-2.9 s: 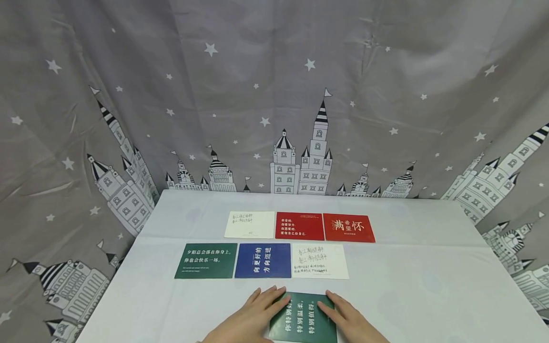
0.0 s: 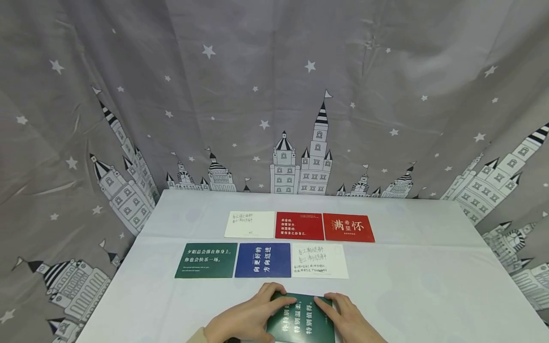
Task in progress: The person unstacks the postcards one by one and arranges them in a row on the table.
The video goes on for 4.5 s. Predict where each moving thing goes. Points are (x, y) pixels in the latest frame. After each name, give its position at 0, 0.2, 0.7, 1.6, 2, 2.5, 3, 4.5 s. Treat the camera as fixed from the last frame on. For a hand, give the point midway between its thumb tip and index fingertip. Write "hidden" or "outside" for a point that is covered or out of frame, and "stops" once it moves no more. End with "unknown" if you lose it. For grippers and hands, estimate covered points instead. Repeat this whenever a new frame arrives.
green postcard with three columns of white text: (301, 318) (301, 320) (303, 317) (326, 299) (340, 288) (357, 279) (374, 271) (378, 264)
left hand: (278, 320) (279, 322) (278, 316) (297, 294) (310, 285) (328, 276) (345, 269) (351, 266)
right hand: (302, 325) (302, 325) (305, 322) (330, 302) (344, 291) (361, 282) (377, 273) (381, 264)

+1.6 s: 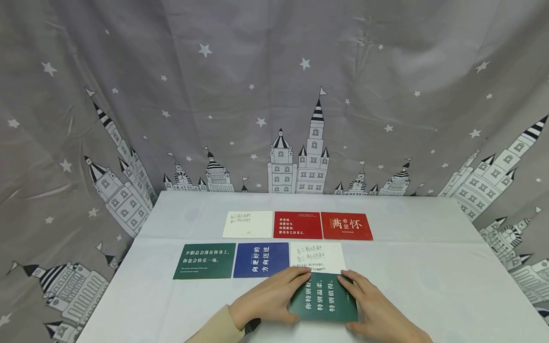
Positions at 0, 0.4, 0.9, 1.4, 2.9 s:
green postcard with three columns of white text: (324, 297) (338, 287) (355, 277) (372, 269) (376, 261)
left hand: (295, 293) (308, 284) (326, 275) (343, 267) (350, 264)
right hand: (329, 300) (342, 290) (359, 280) (375, 270) (379, 262)

